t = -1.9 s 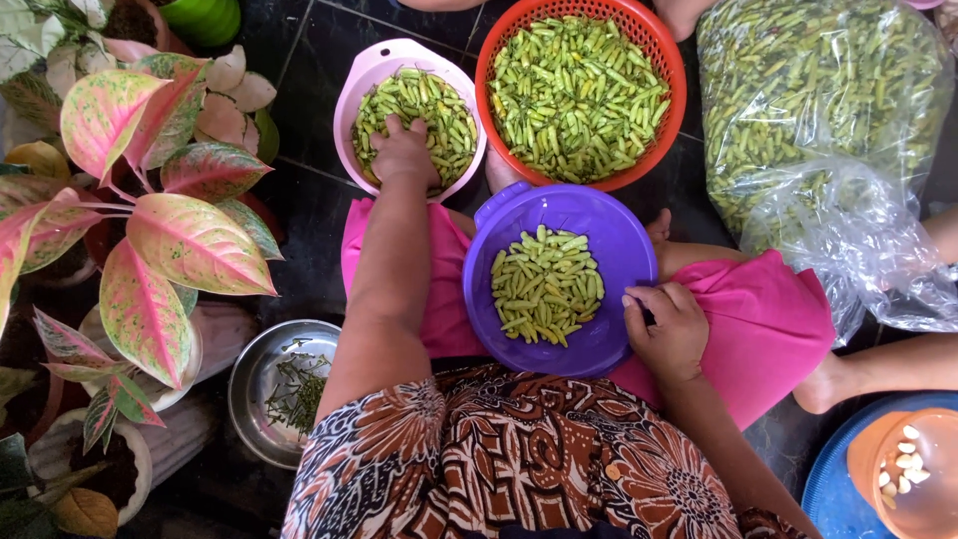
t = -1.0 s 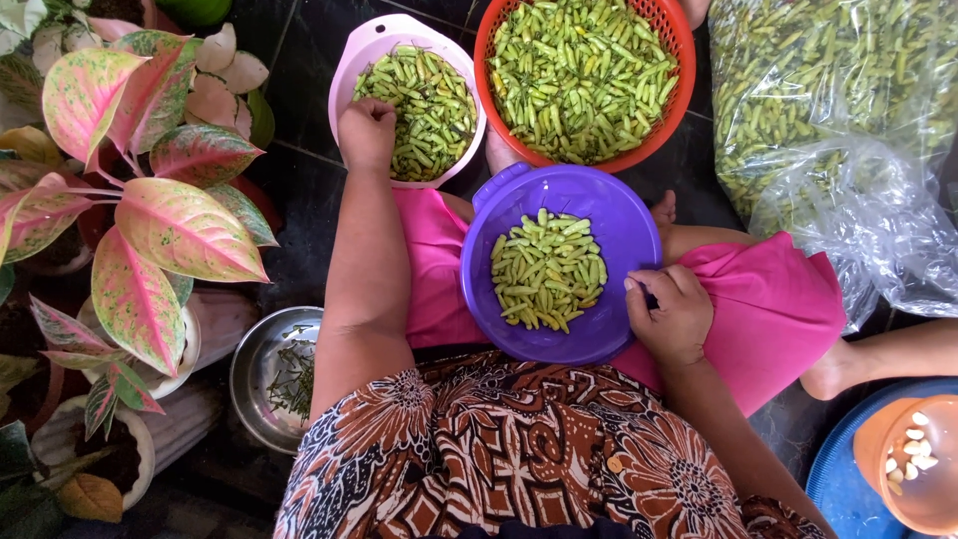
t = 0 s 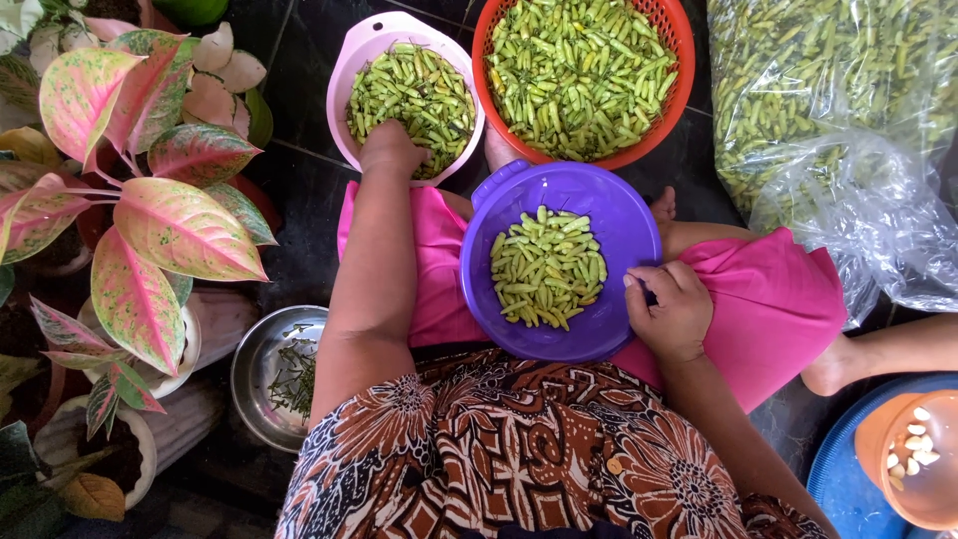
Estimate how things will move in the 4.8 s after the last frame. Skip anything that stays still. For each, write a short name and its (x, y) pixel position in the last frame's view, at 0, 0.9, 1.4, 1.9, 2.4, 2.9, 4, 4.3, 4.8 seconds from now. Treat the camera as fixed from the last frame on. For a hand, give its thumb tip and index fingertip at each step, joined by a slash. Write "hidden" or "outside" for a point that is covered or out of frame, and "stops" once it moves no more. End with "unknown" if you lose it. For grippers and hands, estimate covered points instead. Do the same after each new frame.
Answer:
small bunch of green chilies: hidden (375, 123) (541, 254) (540, 271) (520, 254) (537, 261) (535, 258) (532, 276) hidden
left hand: (421, 151)/(400, 140) (363, 119)/(367, 117) (536, 238)/(539, 226) (544, 254)/(548, 247) (517, 233)/(520, 228) (523, 238)/(523, 238) (535, 243)/(530, 243) (522, 258)/(518, 258) (306, 332)/(302, 336)
right hand: (630, 276)/(631, 274) (626, 276)/(627, 273) (550, 252)/(554, 228) (562, 252)/(568, 249) (552, 262)/(550, 246) (546, 259)/(554, 254) (528, 275)/(534, 271) (528, 289)/(536, 298) (555, 263)/(551, 216)

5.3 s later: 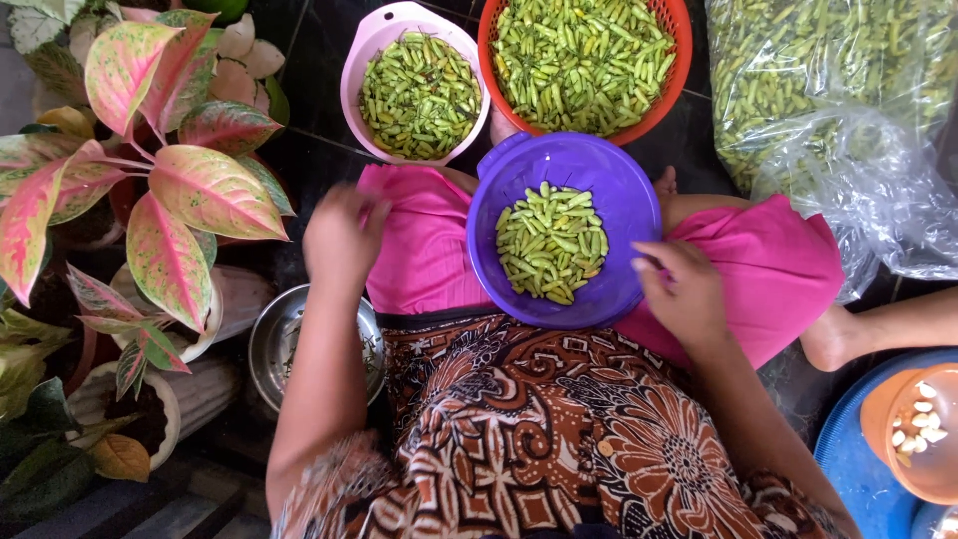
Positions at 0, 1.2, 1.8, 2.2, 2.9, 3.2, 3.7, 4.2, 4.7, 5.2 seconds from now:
orange chili pepper: hidden hidden (408, 71) (446, 59) (562, 243) (568, 257) (560, 250) (558, 252) (564, 257) (569, 256)
left hand: (390, 208)/(373, 213) (431, 71)/(440, 65) (393, 83)/(393, 76) (416, 81)/(417, 71) (550, 226)/(547, 213) (556, 237)/(557, 209) (546, 235)/(544, 225) (550, 234)/(548, 230) (552, 235)/(557, 228) (555, 240)/(555, 231)
right hand: (635, 267)/(629, 248) (657, 264)/(657, 255) (654, 265)/(652, 256) (652, 259)/(654, 247) (575, 223)/(570, 215) (569, 226)/(570, 218) (568, 238)/(568, 220) (565, 240)/(568, 229) (575, 242)/(573, 228) (578, 233)/(581, 215)

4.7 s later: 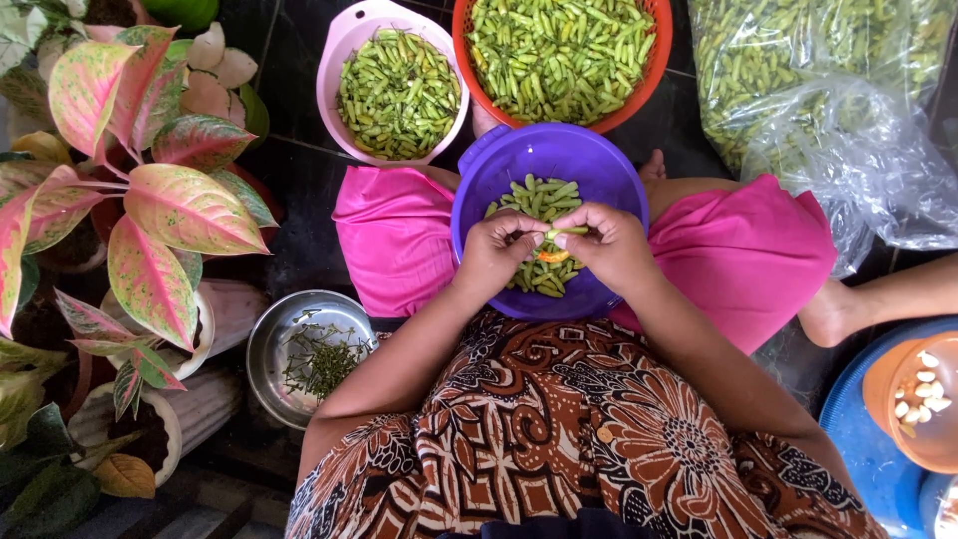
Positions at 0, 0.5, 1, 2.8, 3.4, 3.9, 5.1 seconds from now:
orange chili pepper: (552, 256) (557, 254) (545, 233) (585, 247) stops
left hand: (538, 235)/(542, 226) (542, 239)/(541, 230) (525, 224)/(525, 218) (322, 355)/(308, 365) (441, 90)/(441, 86) (438, 79)/(443, 78) (399, 65)/(402, 58)
right hand: (562, 240)/(560, 226) (564, 230)/(566, 212) (564, 238)/(560, 203) (925, 282)/(956, 249) (771, 279)/(789, 258) (765, 272)/(778, 260) (749, 261)/(755, 250)

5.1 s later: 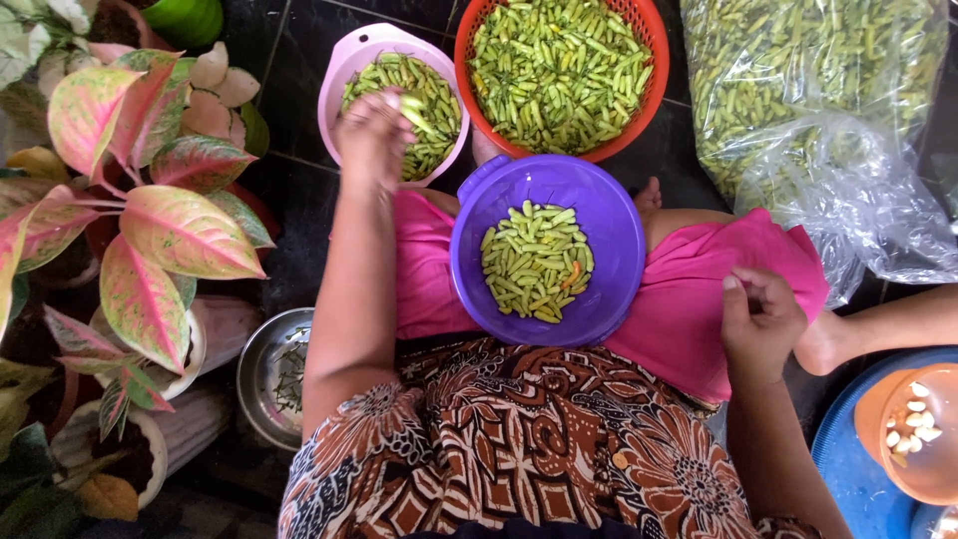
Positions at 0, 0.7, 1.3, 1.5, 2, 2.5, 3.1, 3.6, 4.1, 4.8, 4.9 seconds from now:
small bunch of green chilies: (415, 114) (546, 280) (547, 288) (551, 283) (545, 289) (543, 278) hidden hidden hidden hidden hidden
left hand: (391, 96)/(395, 89) (538, 265)/(533, 255) (540, 268)/(538, 264) (541, 263)/(538, 259) (536, 263)/(535, 263) (539, 262)/(534, 259) (310, 291)/(305, 286) (314, 289)/(305, 287) (432, 152)/(424, 96) (397, 134)/(395, 120) (425, 131)/(426, 120)
right hand: (733, 286)/(739, 275) (557, 267)/(555, 256) (573, 282)/(571, 276) (587, 259)/(575, 251) (558, 273)/(554, 274) (548, 281)/(547, 284) (540, 290)/(541, 247) (649, 273)/(652, 254) (661, 297)/(662, 285) stops

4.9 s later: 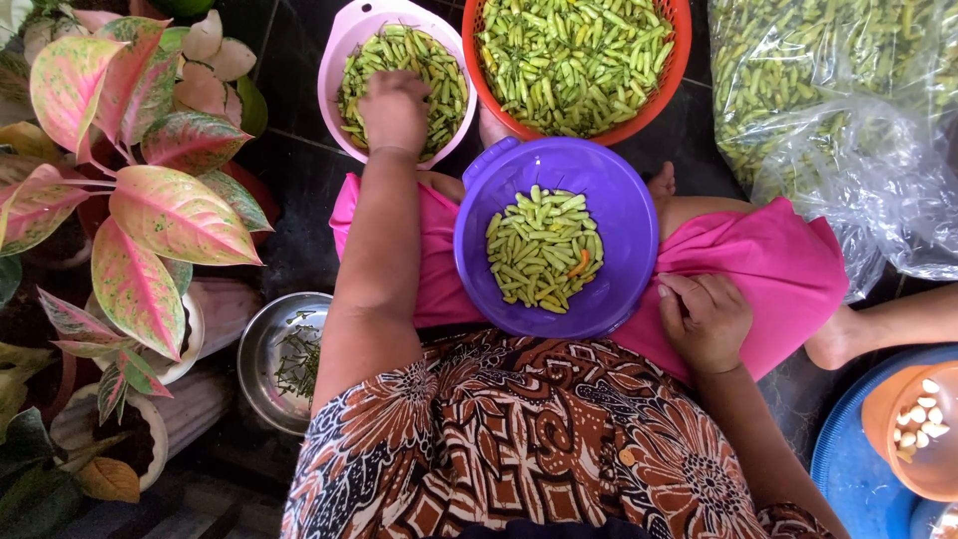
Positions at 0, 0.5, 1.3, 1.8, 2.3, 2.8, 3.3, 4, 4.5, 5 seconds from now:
small bunch of green chilies: hidden hidden hidden hidden (534, 242) (548, 265) (552, 273) (521, 303) (524, 277) (527, 253)
left hand: (425, 106)/(428, 94) (441, 106)/(448, 93) (448, 95)/(450, 95) (376, 83)/(379, 77) (539, 225)/(541, 217) (545, 250)/(539, 227) (544, 254)/(546, 250) (492, 284)/(494, 273) (330, 347)/(324, 347) (523, 267)/(520, 249)
right hand: (667, 285)/(666, 274) (669, 281)/(671, 274) (672, 281)/(671, 273) (665, 278)/(665, 269) (548, 229)/(539, 220) (587, 240)/(589, 223) (571, 253)/(565, 248) (517, 311)/(526, 317) (532, 219)/(545, 211) (534, 249)/(538, 244)

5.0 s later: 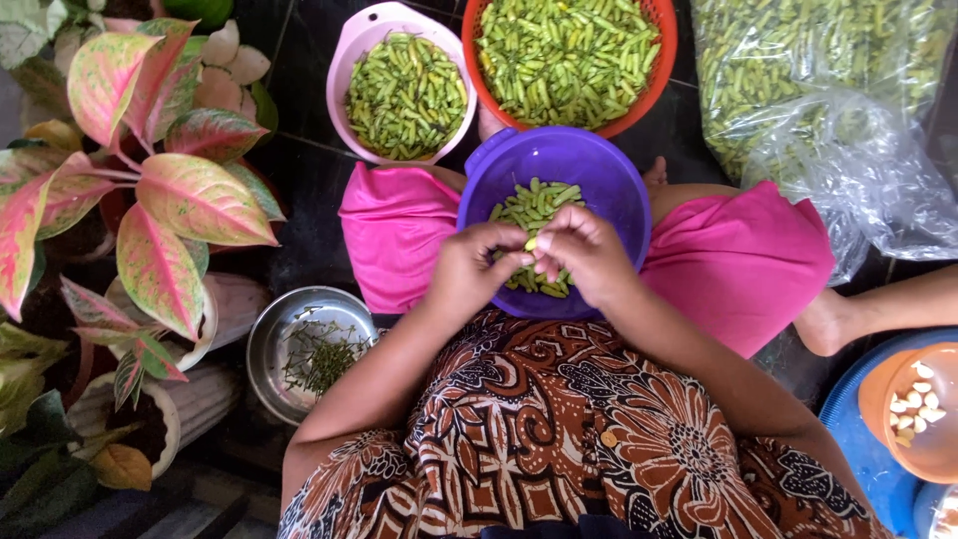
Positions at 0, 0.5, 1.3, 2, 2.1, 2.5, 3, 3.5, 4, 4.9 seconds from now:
small bunch of green chilies: hidden hidden hidden hidden hidden hidden hidden (446, 121) (565, 249) (567, 227)
left hand: (530, 256)/(526, 238) (478, 287)/(479, 282) (392, 91)/(388, 62) (413, 87)/(425, 75) (390, 74)/(401, 65) (432, 69)/(428, 35) (446, 75)/(442, 75) (437, 118)/(445, 110) (554, 243)/(570, 227) (552, 230)/(556, 223)
right hand: (540, 239)/(544, 235) (551, 246)/(551, 244) (702, 267)/(710, 255) (704, 251)/(711, 249) (704, 250)/(711, 246) (712, 249)/(717, 246) (708, 250)/(712, 246) (683, 249)/(683, 238) (577, 239)/(567, 220) (563, 242)/(573, 206)

